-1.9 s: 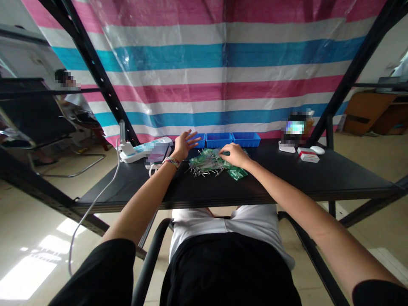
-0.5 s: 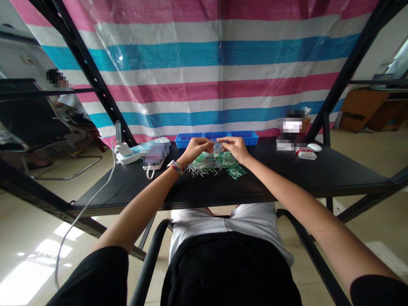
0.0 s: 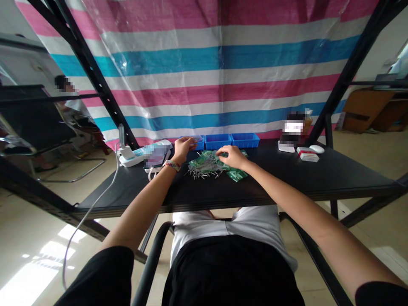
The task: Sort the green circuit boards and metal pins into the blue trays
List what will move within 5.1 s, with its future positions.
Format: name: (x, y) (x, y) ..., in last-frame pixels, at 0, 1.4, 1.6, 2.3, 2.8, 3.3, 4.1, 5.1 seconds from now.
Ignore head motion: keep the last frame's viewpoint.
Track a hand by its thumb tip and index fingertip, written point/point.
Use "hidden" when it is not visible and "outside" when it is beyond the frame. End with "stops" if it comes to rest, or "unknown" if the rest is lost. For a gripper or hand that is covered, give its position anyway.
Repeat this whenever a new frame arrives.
small clear plastic bag: hidden (217, 149) (216, 148) (214, 142) (197, 139) hidden hidden hidden
bagged green circuit board: hidden hidden hidden hidden (220, 157) (221, 156) (219, 149) (219, 147)
left hand: (197, 138)/(195, 140) (218, 148)/(214, 148) (216, 145)/(210, 149) (212, 144)/(212, 142) (195, 137)/(193, 137) (189, 135)/(191, 134) (216, 143)/(209, 152) (215, 144)/(213, 147)
right hand: (221, 156)/(216, 156) (217, 147)/(221, 143) (217, 146)/(221, 146) (222, 146)/(219, 138) (220, 159)/(215, 156) (222, 151)/(220, 154) (219, 146)/(220, 144) (222, 142)/(228, 142)

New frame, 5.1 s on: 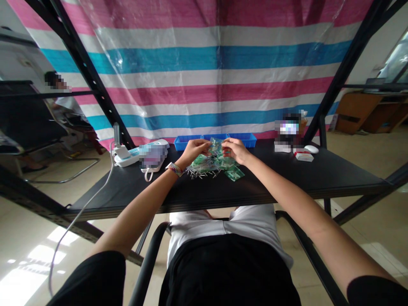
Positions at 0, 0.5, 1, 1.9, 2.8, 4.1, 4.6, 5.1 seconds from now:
bagged green circuit board: (216, 147) (241, 137) hidden hidden hidden hidden hidden hidden
small clear plastic bag: hidden hidden (207, 159) (205, 152) (219, 144) (191, 136) hidden hidden
small clear plastic bag: hidden hidden hidden hidden hidden hidden (208, 163) (216, 144)
left hand: (212, 143)/(210, 147) (201, 155)/(201, 156) (205, 163)/(208, 158) (207, 150)/(207, 145) (218, 141)/(217, 144) (190, 136)/(187, 134) (187, 135)/(186, 134) (212, 141)/(210, 143)
right hand: (219, 142)/(225, 142) (243, 132)/(246, 133) unknown

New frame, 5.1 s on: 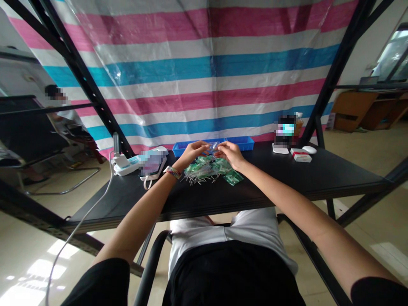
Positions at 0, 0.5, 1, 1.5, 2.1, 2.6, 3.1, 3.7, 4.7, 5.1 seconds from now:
small clear plastic bag: (214, 149) (212, 153) (212, 152) (192, 145) hidden hidden hidden hidden hidden hidden
small clear plastic bag: hidden hidden hidden hidden (204, 169) (210, 161) (213, 153) (212, 152) (193, 146) hidden
small clear plastic bag: hidden hidden hidden hidden hidden hidden hidden hidden (205, 172) (212, 158)
left hand: (210, 147)/(208, 148) (213, 148)/(208, 152) (213, 150)/(211, 152) (191, 142)/(189, 142) (183, 140)/(185, 139) (189, 139)/(191, 140) (213, 154)/(211, 152) (210, 145)/(209, 151) (190, 142)/(189, 140) (195, 141)/(197, 141)
right hand: (215, 146)/(219, 147) (210, 151)/(215, 151) (213, 152)/(212, 148) (212, 160)/(210, 160) (209, 169)/(203, 169) (214, 157)/(211, 158) (215, 148)/(216, 147) (213, 151)/(213, 151) (208, 173)/(206, 171) (212, 154)/(214, 156)

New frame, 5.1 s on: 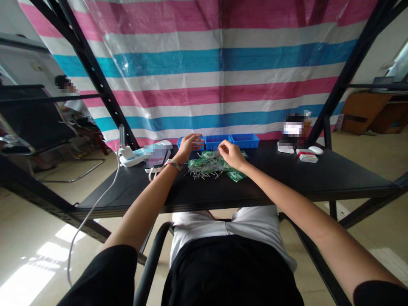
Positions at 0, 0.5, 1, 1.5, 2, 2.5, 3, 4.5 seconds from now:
small clear plastic bag: (217, 153) (218, 146) (218, 149) (211, 144) (193, 139) hidden hidden hidden
small clear plastic bag: hidden hidden hidden hidden (209, 166) (214, 157) (218, 147) (197, 142)
left hand: (200, 135)/(202, 136) (217, 149)/(215, 147) (217, 142)/(216, 151) (209, 143)/(209, 143) (193, 136)/(191, 137) (195, 135)/(194, 134) (217, 149)/(216, 148) (196, 138)/(194, 138)
right hand: (217, 150)/(219, 152) (217, 145)/(221, 143) (222, 146)/(220, 147) (221, 151)/(218, 146) (212, 170)/(210, 167) (216, 154)/(217, 157) (218, 145)/(222, 148) (216, 168)/(218, 166)

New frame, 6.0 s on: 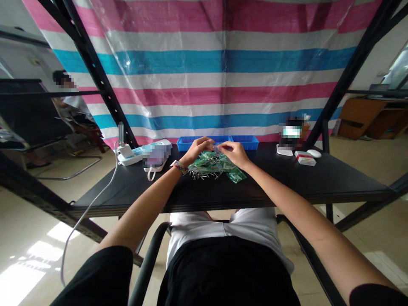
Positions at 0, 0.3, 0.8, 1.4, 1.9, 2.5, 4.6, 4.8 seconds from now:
right hand: (217, 148)/(218, 150) (220, 144)/(220, 146) (217, 148)/(220, 147) (218, 147)/(220, 146) (220, 148)/(218, 146) (219, 146)/(222, 148) (216, 165)/(215, 168) (217, 160)/(215, 164)

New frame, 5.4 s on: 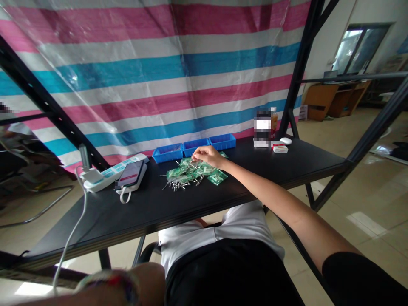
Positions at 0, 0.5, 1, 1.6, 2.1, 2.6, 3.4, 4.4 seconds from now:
small clear plastic bag: (194, 162) (206, 148) (198, 152) (199, 151) (198, 148) (173, 145) hidden hidden
right hand: (194, 156)/(194, 159) (199, 141)/(203, 147) (197, 148)/(202, 148) (200, 149)/(199, 147) (199, 146)/(204, 147) (194, 169)/(194, 169) (208, 167)/(206, 163) (206, 147)/(207, 145)

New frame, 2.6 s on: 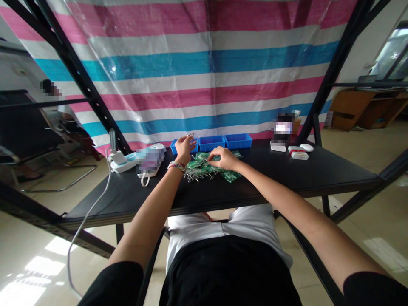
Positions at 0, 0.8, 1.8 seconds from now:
left hand: (194, 135)/(190, 137) (189, 134)/(191, 135) (220, 148)/(219, 144)
right hand: (209, 163)/(209, 163) (222, 164)/(220, 159) (222, 144)/(223, 142)

